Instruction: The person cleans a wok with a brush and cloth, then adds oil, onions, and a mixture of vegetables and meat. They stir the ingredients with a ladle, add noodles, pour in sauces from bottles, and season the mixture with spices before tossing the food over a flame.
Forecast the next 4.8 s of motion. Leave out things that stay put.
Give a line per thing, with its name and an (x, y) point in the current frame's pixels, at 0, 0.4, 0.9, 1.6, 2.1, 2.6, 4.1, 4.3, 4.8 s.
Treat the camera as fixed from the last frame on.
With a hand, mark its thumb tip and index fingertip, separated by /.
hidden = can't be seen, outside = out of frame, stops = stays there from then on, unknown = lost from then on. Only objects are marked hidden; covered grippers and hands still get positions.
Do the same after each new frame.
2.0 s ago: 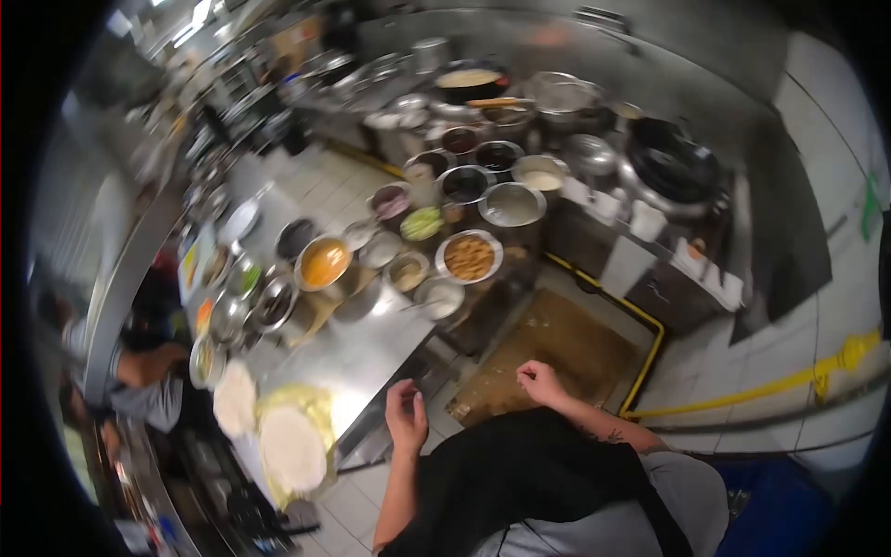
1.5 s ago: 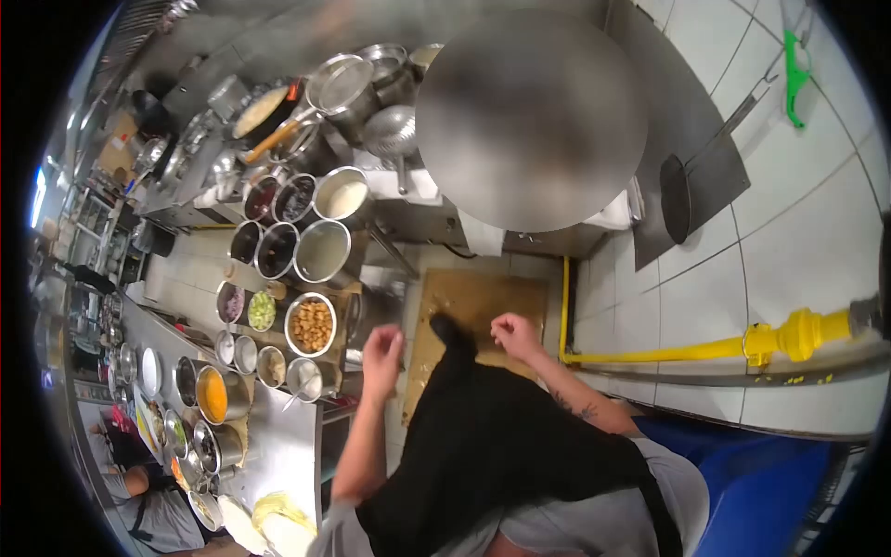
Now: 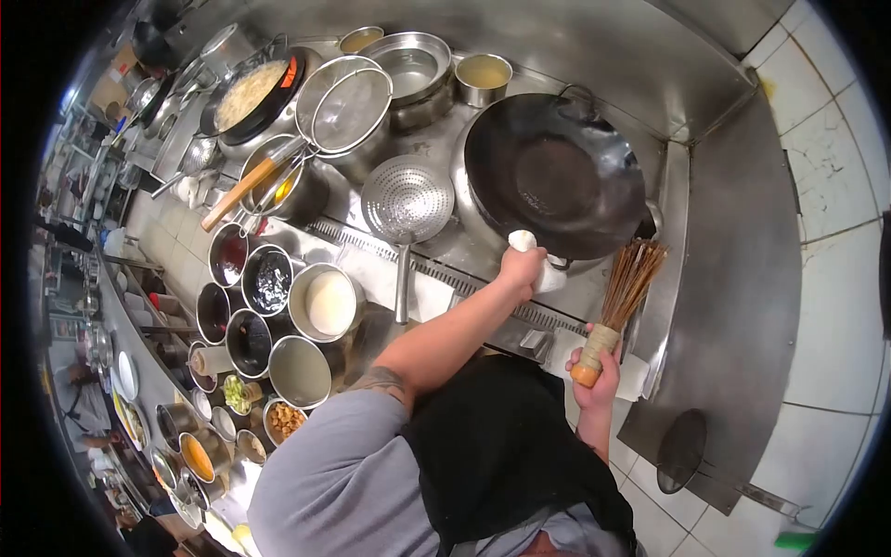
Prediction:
large black wok: (554, 175) (553, 189) (588, 177) (588, 187) (517, 234) (506, 214) (549, 171) stops
bamboo wok brush: (617, 312) (542, 239) (546, 215) (530, 231) (490, 299) (488, 270) (647, 150) (583, 146) (586, 148)
white folded cloth: (535, 260) (526, 272) (601, 257) (557, 254) (461, 353) (474, 370) (519, 248) stops
left hand: (541, 251)/(535, 246) (500, 270)/(493, 266) (517, 243)/(516, 228) (494, 264)/(492, 229) (439, 337)/(440, 328) (435, 326)/(447, 320) (535, 250)/(531, 243) stops
right hand: (605, 349)/(608, 325) (560, 303)/(571, 268) (554, 254)/(565, 233) (543, 273)/(551, 246) (522, 340)/(520, 330) (501, 335)/(504, 324) (648, 176)/(659, 173) (582, 149)/(581, 156) (583, 156)/(583, 160)

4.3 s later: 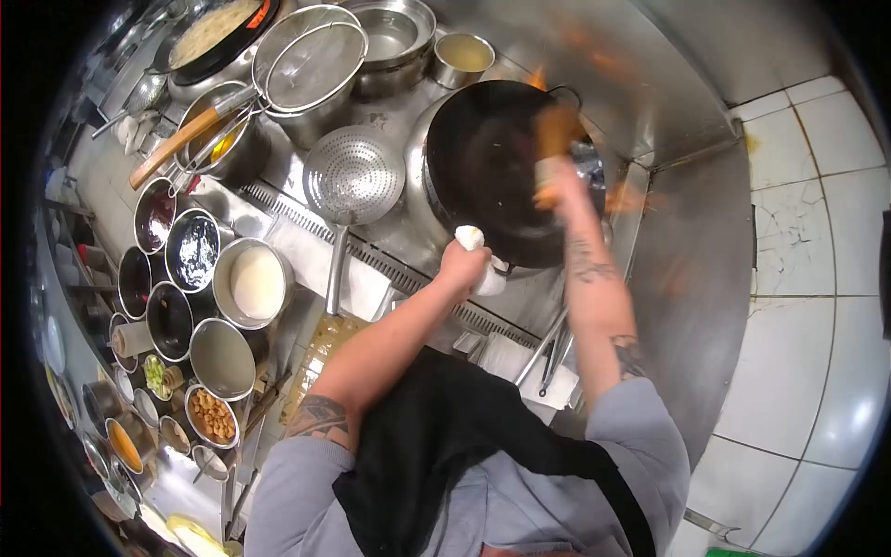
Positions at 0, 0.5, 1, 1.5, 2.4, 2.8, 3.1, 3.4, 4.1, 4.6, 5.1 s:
bamboo wok brush: (553, 153) (555, 156) (551, 157) (577, 168) (523, 227) (478, 203) (670, 182) (552, 319) (520, 333) stops
white folded cloth: (480, 260) (479, 258) (474, 259) (490, 249) (488, 234) (484, 229) (468, 261) (438, 323) (431, 324) stops
long steel ladle: (548, 338) (548, 338) (548, 338) (548, 338) (548, 338) (548, 338) (548, 338) (548, 338) (578, 354) (98, 276) (126, 161)
left hand: (488, 254)/(483, 245) (488, 254)/(483, 246) (484, 253)/(478, 245) (488, 249)/(477, 246) (491, 253)/(481, 248) (495, 253)/(481, 243) (485, 255)/(476, 254) (455, 320)/(452, 306) (422, 327)/(409, 291) (119, 176)/(125, 174) (149, 214)/(147, 206)
right hand: (554, 158)/(550, 164) (551, 165)/(549, 168) (546, 163)/(542, 165) (568, 172)/(578, 166) (530, 233)/(521, 221) (493, 211)/(485, 204) (651, 199)/(669, 202) (535, 335)/(557, 326) (567, 342)/(572, 342) (449, 302)/(447, 274) (186, 155)/(191, 154)

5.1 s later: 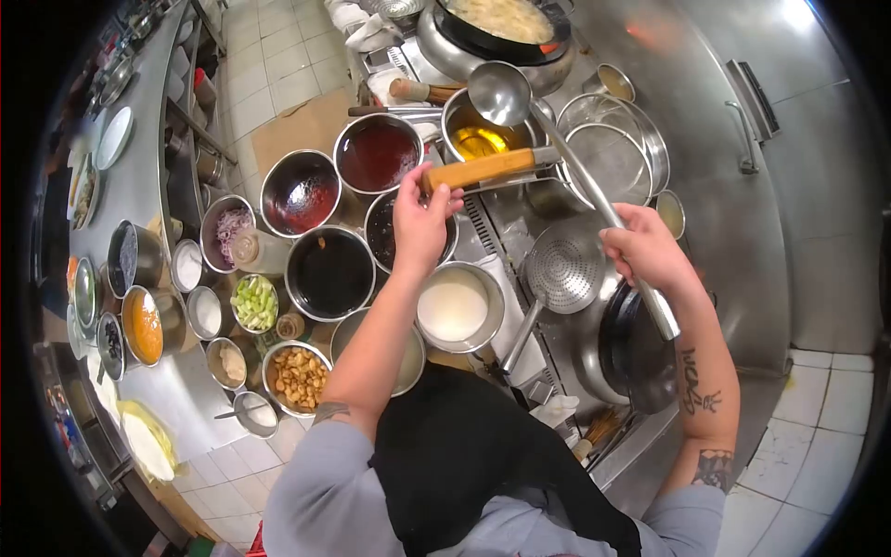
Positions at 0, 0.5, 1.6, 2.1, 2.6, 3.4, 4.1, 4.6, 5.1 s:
long steel ladle: (582, 185) (548, 184) (584, 182) (622, 225) (701, 408) (688, 475) (683, 450) (643, 455) (658, 439)
handful of sliced red onion: hidden hidden hidden (233, 231) (173, 227) (634, 299) (652, 357) stops
left hand: (445, 185)/(432, 166) (411, 219)/(395, 189) (249, 229)/(237, 217) (221, 234)/(219, 217) (172, 211)/(172, 204) (657, 350)/(667, 337) (537, 403)/(534, 397) (429, 430)/(425, 424) (404, 416)/(405, 411)
right hand: (607, 237)/(597, 229) (584, 221)/(577, 220) (621, 241)/(606, 229) (673, 304)/(643, 279) (659, 448)/(664, 430) (616, 475)/(632, 459) (634, 447)/(641, 438) (622, 469)/(630, 452) (630, 431)/(638, 424)

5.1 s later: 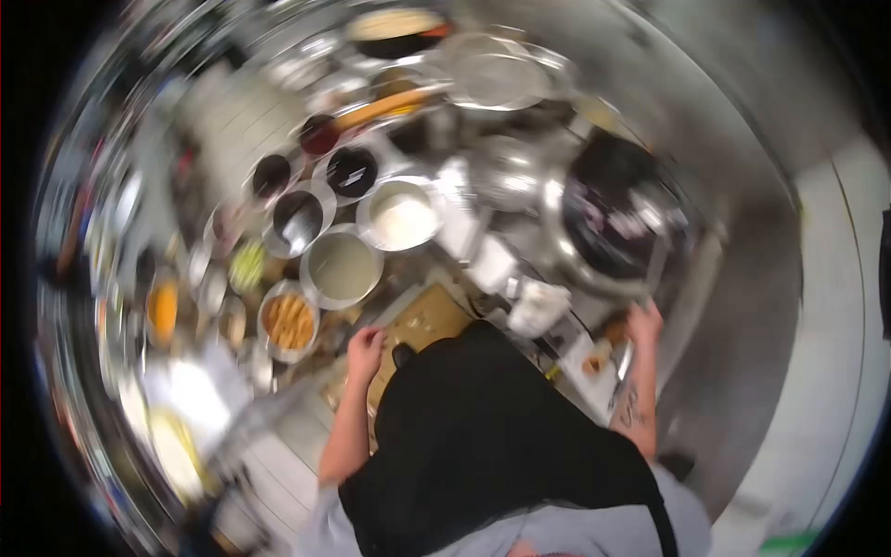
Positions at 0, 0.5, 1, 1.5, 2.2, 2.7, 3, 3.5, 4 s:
long steel ladle: (654, 278) (650, 273) (632, 251) (617, 278) (619, 263) (650, 265) (630, 291) hidden hidden
left hand: (381, 333)/(383, 331) (420, 321)/(419, 319) (383, 410)/(385, 409) (382, 426)/(381, 424) (344, 397)/(351, 403) (374, 472)/(377, 478) (362, 479)/(366, 478) (265, 515)/(268, 513) (169, 489)/(173, 484)
right hand: (635, 303)/(643, 296) (634, 316)/(637, 309) (620, 299)/(633, 284) (627, 338)/(628, 325) (615, 312)/(618, 305) (642, 309)/(651, 298) (633, 323)/(649, 313) (294, 509)/(285, 496) (197, 486)/(206, 484)

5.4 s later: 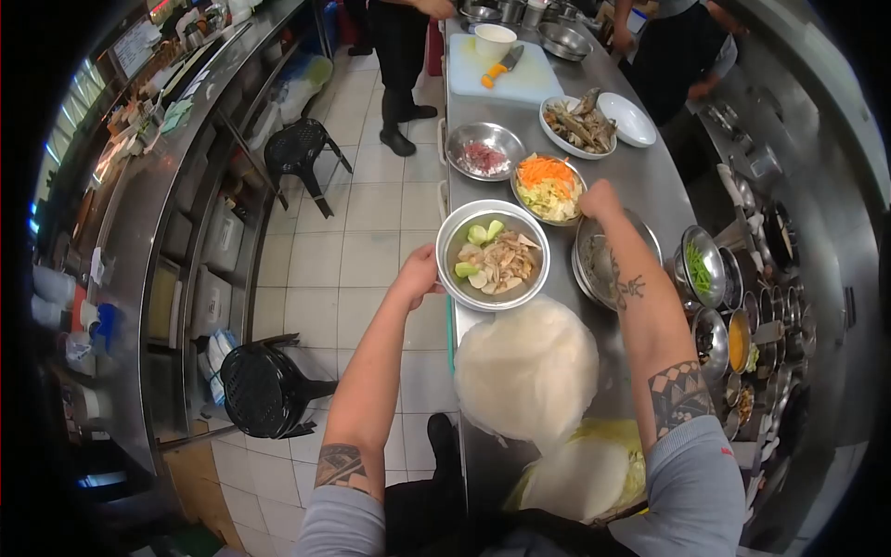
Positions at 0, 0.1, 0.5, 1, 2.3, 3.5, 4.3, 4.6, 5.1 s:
long steel ladle: hidden hidden hidden hidden hidden (802, 463) (802, 463) (809, 461) (806, 446)
steel bowl for meat and green vegetables: (493, 256) (492, 256) (483, 252) (481, 253) (683, 493) (688, 428) (730, 422) (773, 455) (791, 442)
white bowl: (493, 256) (492, 256) (483, 252) (481, 253) (678, 494) (693, 430) stops
steel bowl of carrots and cabbage: (548, 189) (549, 188) (578, 165) (603, 151) (715, 469) (713, 415) stops
left hand: (446, 258)/(451, 253) (447, 256)/(452, 253) (441, 261)/(442, 256) (432, 263)/(435, 256) (643, 505)/(643, 495) (685, 399)/(684, 392) (711, 419)/(703, 414) (760, 457)/(758, 448) (781, 446)/(777, 440)
right hand: (587, 197)/(591, 199) (587, 194)/(587, 196) (606, 191)/(605, 186) (619, 180)/(615, 173) (720, 487)/(725, 475) (739, 451)/(739, 438) (726, 489)/(723, 488) (794, 478)/(795, 476) (794, 465)/(793, 461)

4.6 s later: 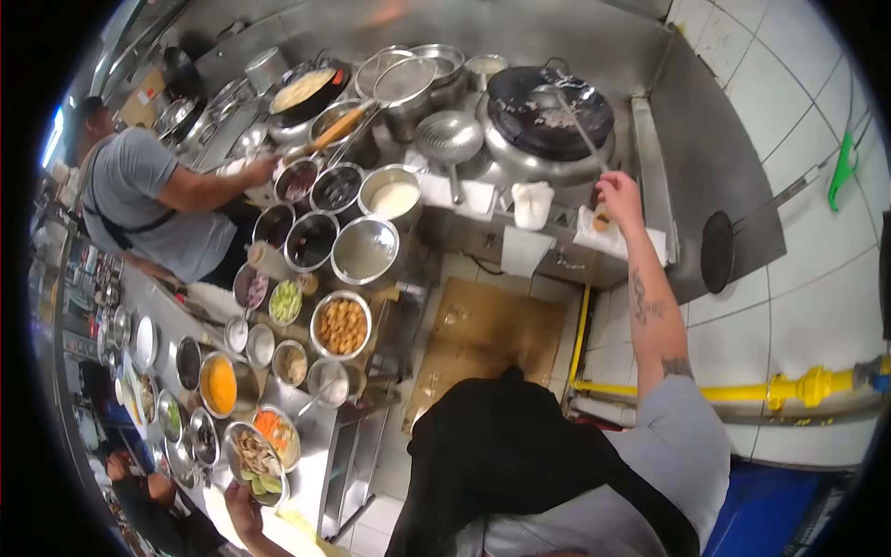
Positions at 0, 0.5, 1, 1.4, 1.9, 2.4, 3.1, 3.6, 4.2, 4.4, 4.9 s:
large black wok: (550, 113) (550, 113) (550, 113) (550, 113) (550, 113) (550, 113) (550, 113) (550, 113) (549, 115) (546, 140) (548, 125)
white folded cloth: (530, 203) (530, 203) (530, 203) (530, 203) (530, 203) (530, 203) (530, 203) (547, 210) (546, 160) (535, 197) (540, 192)
long steel ladle: (582, 136) (565, 121) (591, 119) (591, 127) (587, 135) (580, 155) (583, 147) (591, 126) (591, 130) (633, 151) (600, 121)
steel bowl for meat and green vegetables: (256, 464) (422, 265) (534, 92) (479, 98) (334, 486) (272, 537) hidden hidden hidden hidden hidden
left hand: (248, 484)/(247, 473) (410, 292)/(416, 277) (518, 98)/(520, 81) (479, 118)/(459, 120) (356, 498)/(357, 503) (296, 549)/(300, 546) (528, 203)/(513, 198) (548, 195)/(545, 196) (549, 141)/(549, 149) (541, 167)/(544, 170) (545, 168)/(541, 167)
right hand: (600, 184)/(601, 176) (589, 159)/(585, 155) (600, 167)/(606, 157) (595, 159)/(604, 147) (594, 157)/(593, 157) (577, 154)/(581, 160) (601, 184)/(601, 177) (592, 135)/(596, 133) (614, 172)/(615, 164) (678, 192)/(669, 183) (614, 170)/(619, 165)

